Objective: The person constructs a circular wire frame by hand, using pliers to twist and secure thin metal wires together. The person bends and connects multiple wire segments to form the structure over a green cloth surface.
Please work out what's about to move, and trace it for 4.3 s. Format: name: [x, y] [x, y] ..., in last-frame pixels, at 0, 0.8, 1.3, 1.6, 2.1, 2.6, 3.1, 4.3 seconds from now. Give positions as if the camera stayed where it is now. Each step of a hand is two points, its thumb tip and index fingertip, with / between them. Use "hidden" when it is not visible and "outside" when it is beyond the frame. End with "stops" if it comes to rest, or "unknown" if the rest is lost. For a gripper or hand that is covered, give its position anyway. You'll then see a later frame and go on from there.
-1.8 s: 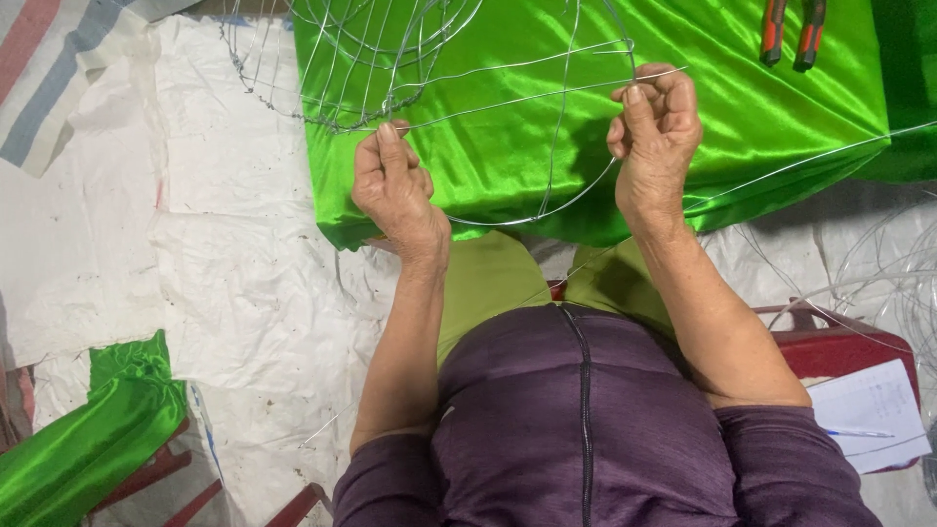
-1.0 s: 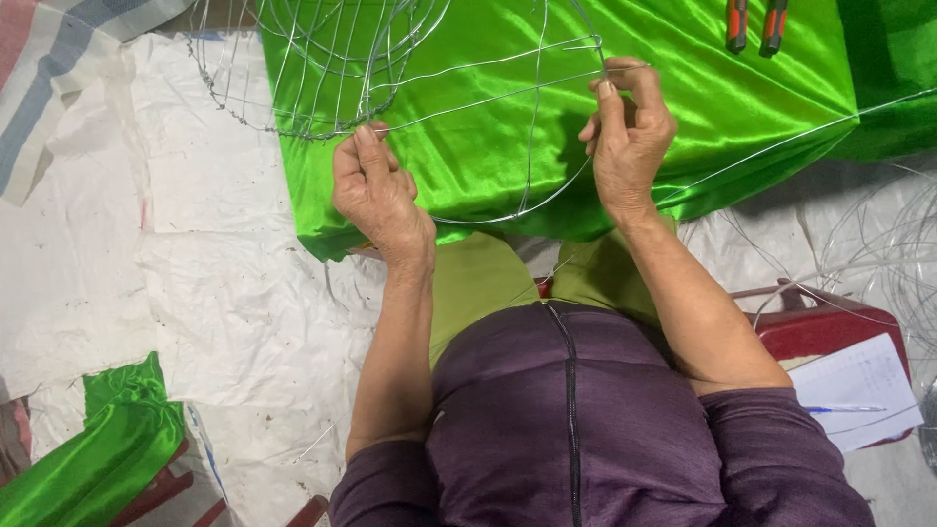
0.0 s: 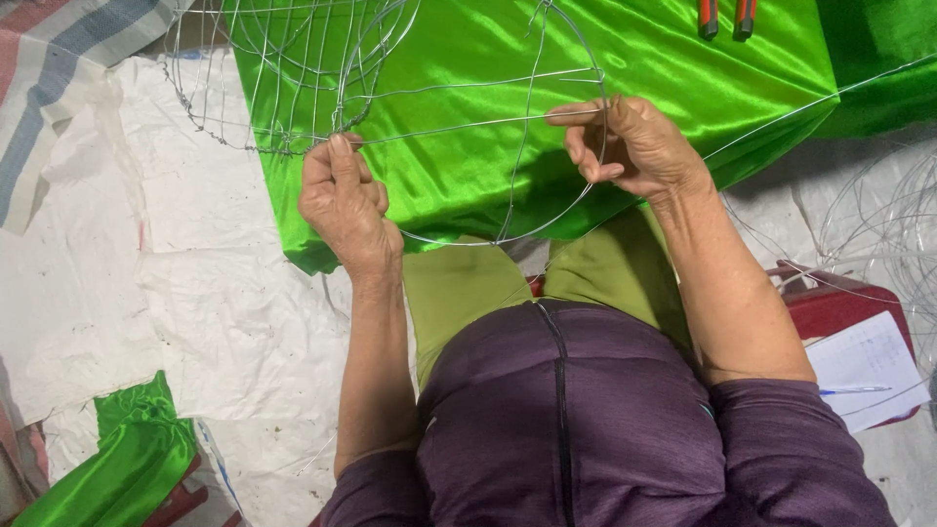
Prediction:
circular wire frame: [471, 117] [470, 115] [473, 118] [474, 120] [478, 119] [470, 125] [472, 119] [486, 206]
thin straight wire segment: [466, 126] [464, 119] [466, 121] [467, 123] [468, 131] [455, 137] [457, 142] [474, 230]
left hand: [336, 142]/[355, 150] [329, 143]/[349, 153] [339, 142]/[358, 144] [339, 141]/[361, 146] [343, 141]/[364, 144] [346, 161]/[365, 162] [361, 182]/[376, 182] [479, 162]/[481, 145]
right hand: [604, 109]/[552, 123] [592, 118]/[565, 92] [581, 134]/[559, 101] [577, 121]/[567, 102] [578, 126]/[593, 97] [581, 119]/[563, 98] [588, 86]/[574, 83] [505, 162]/[479, 143]

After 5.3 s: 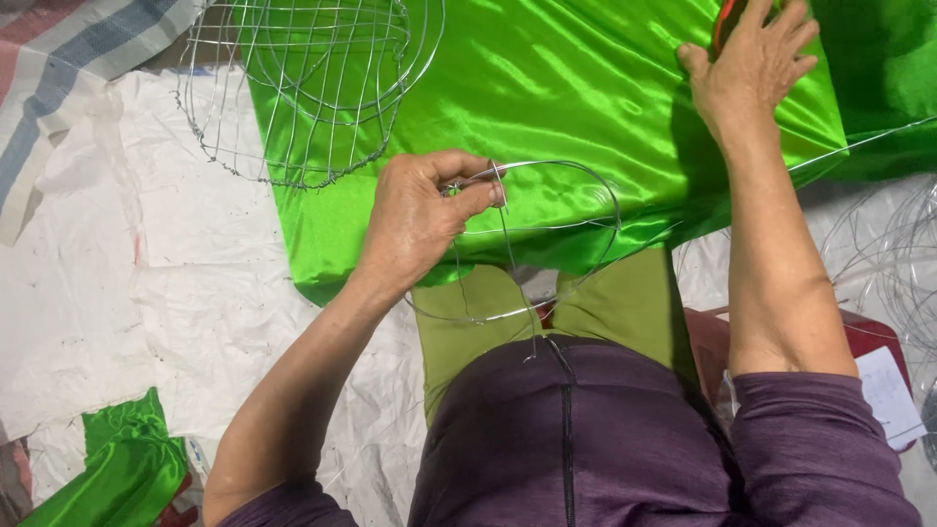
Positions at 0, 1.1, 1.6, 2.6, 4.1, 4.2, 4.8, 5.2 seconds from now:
circular wire frame: [512, 242] [512, 259] [511, 250] [523, 248] [501, 231] [487, 225] [471, 218] [479, 228]
red-handled pliers: [729, 21] [506, 140] [483, 126] [498, 128] [579, 127] [585, 126] [601, 129] [610, 140]
thin straight wire segment: [514, 266] [510, 283] [507, 272] [503, 274] hidden hidden hidden [510, 296]
left hand: [506, 192]/[503, 177] [512, 211]/[512, 205] [502, 206]/[513, 201] [542, 213]/[485, 190] [477, 189]/[479, 154] [469, 184]/[462, 159] [542, 229]/[524, 203] [526, 236]/[527, 193]
right hand: [686, 45]/outside [531, 204]/[522, 133] [498, 205]/[480, 139] [512, 185]/[497, 144] [542, 189]/[537, 137] [547, 190]/[542, 138] [554, 193]/[548, 137] [555, 199]/[557, 139]

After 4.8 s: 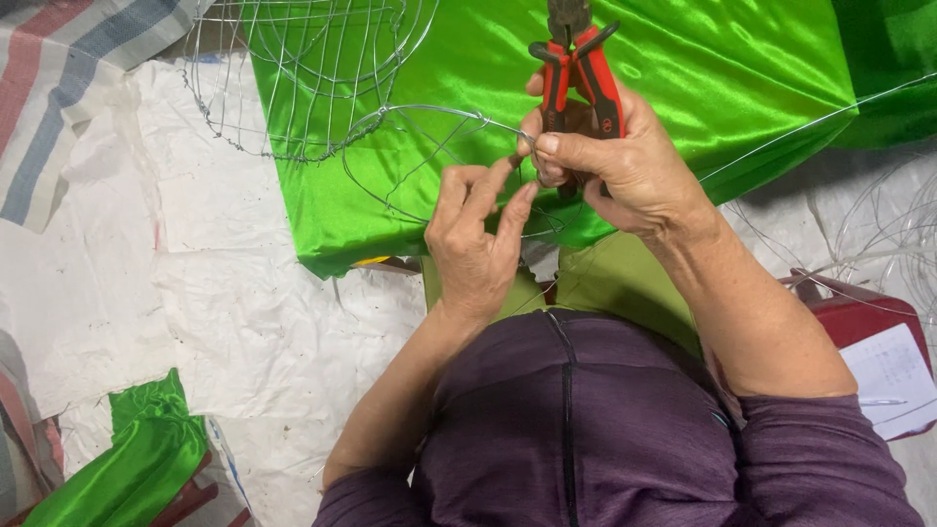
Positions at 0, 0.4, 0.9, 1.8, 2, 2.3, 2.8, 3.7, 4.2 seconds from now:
circular wire frame: [457, 173] [464, 182] [480, 197] [515, 207] [522, 208] [520, 210] [519, 211] [554, 206] [551, 214]
red-handled pliers: [575, 67] [582, 76] [571, 95] [594, 105] [599, 104] [597, 106] [588, 114] [685, 169] [649, 212]
thin straight wire segment: hidden [496, 251] [513, 247] [543, 258] [539, 267] [538, 268] [536, 264] hidden hidden
left hand: [528, 185]/[510, 159] [510, 189]/[511, 146] [525, 184]/[514, 155] [546, 200]/[533, 171] [539, 203]/[547, 179] [540, 203]/[543, 179] [542, 203]/[541, 179] [558, 208]/[572, 200] [560, 223]/[563, 210]
right hand: [537, 145]/[531, 89] [538, 150]/[540, 90] [538, 165]/[540, 101] [558, 174]/[566, 106] [564, 177]/[572, 106] [566, 179]/[570, 106] [559, 181]/[563, 115] [682, 216]/[676, 205] [677, 254]/[652, 179]

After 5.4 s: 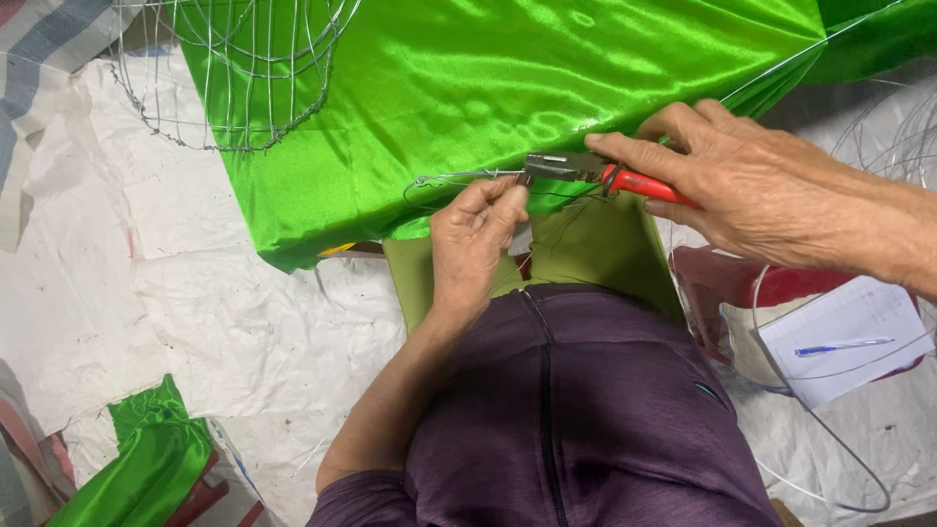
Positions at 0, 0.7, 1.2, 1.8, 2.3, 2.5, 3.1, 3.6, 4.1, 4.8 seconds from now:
circular wire frame: [509, 184] [510, 192] [505, 191] [502, 194] [486, 199] [483, 186] [471, 200] [459, 208] [474, 217] [491, 236]
red-handled pliers: [609, 176] [594, 191] [587, 191] [584, 193] [566, 105] [538, 2] [536, 21] stops
left hand: [521, 196]/[525, 186] [519, 207]/[523, 190] [515, 204]/[517, 194] [511, 206]/[515, 198] [485, 193]/[486, 176] [476, 193]/[483, 173] [458, 176]/[467, 182] [448, 177]/[458, 186] [451, 179]/[469, 166] [489, 200]/[484, 170]
right hand: [645, 212]/[594, 138] [644, 219]/[584, 156] [630, 218]/[572, 161] [672, 220]/[570, 165] [596, 160]/[570, 89] [553, 51]/outside [511, 95]/[517, 54] [466, 222]/[467, 199] [462, 216]/[474, 202] [489, 225]/[506, 213]

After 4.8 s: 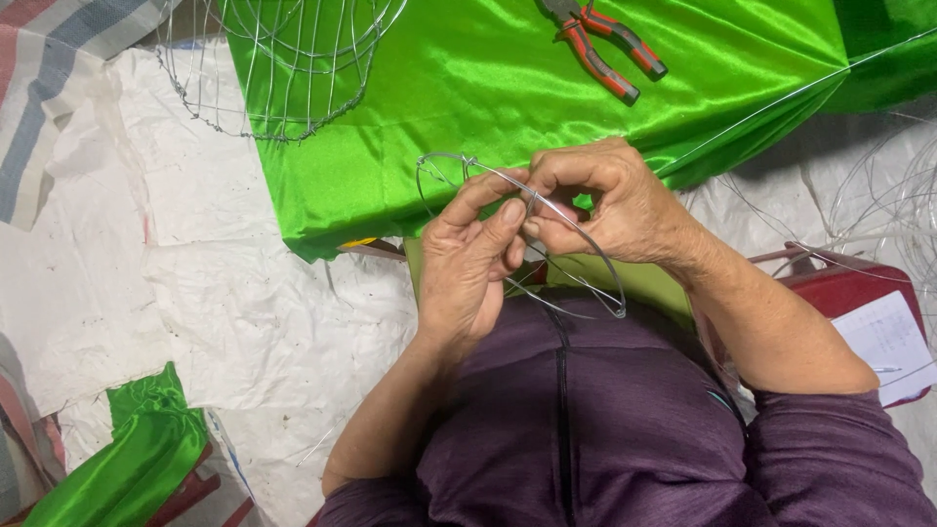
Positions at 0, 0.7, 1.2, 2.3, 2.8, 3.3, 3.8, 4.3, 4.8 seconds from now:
circular wire frame: [520, 234] [505, 200] [513, 201] [424, 169] [418, 122] [471, 132] [484, 139] stops
red-handled pliers: [591, 35] [591, 35] [591, 35] [591, 35] [590, 7] [630, 160] [627, 189] [631, 174] [634, 180]
left hand: [520, 200]/[516, 171] [519, 199]/[498, 154] [522, 199]/[501, 153] [522, 197]/[520, 173] [513, 167]/[517, 147] [545, 154]/[555, 147] [559, 165]/[560, 163] [571, 173]/[553, 172] [577, 168]/[557, 174]
right hand: [519, 224]/[536, 213] [512, 219]/[513, 213] [514, 220]/[519, 210] [586, 76]/outside [600, 43]/[608, 38] [628, 214]/[631, 214] [626, 240]/[628, 240] [634, 233]/[626, 197] [639, 237]/[625, 217]

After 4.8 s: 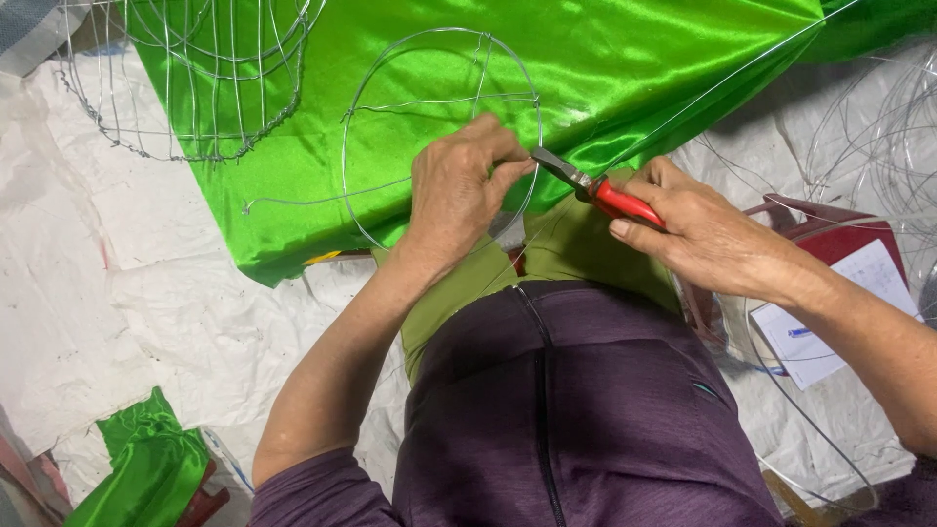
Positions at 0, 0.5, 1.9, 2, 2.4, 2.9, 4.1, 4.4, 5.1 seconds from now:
circular wire frame: [442, 142] [445, 146] [445, 143] [448, 148] [448, 141] [443, 139] [431, 138] [455, 116] [511, 168]
red-handled pliers: [597, 192] [602, 197] [600, 197] [602, 206] [624, 197] [605, 185] [606, 13] stops
thin straight wire segment: [388, 186] [380, 187] [389, 183] [397, 186] [405, 183] [398, 163] [398, 169] [405, 181] [423, 360]
left hand: [541, 161]/[520, 168] [537, 160]/[518, 172] [538, 172]/[522, 177] [538, 169]/[526, 174] [544, 162]/[542, 163] [533, 157]/[532, 157] [520, 162]/[518, 144] [441, 209]/[424, 200] [397, 187]/[361, 173]
right hand: [613, 228]/[597, 205] [617, 232]/[617, 237] [616, 229]/[611, 245] [613, 238]/[597, 242] [629, 233]/[600, 221] [608, 216]/[598, 211] [523, 152]/[520, 160] [551, 147]/[538, 149] [584, 203]/[571, 212]

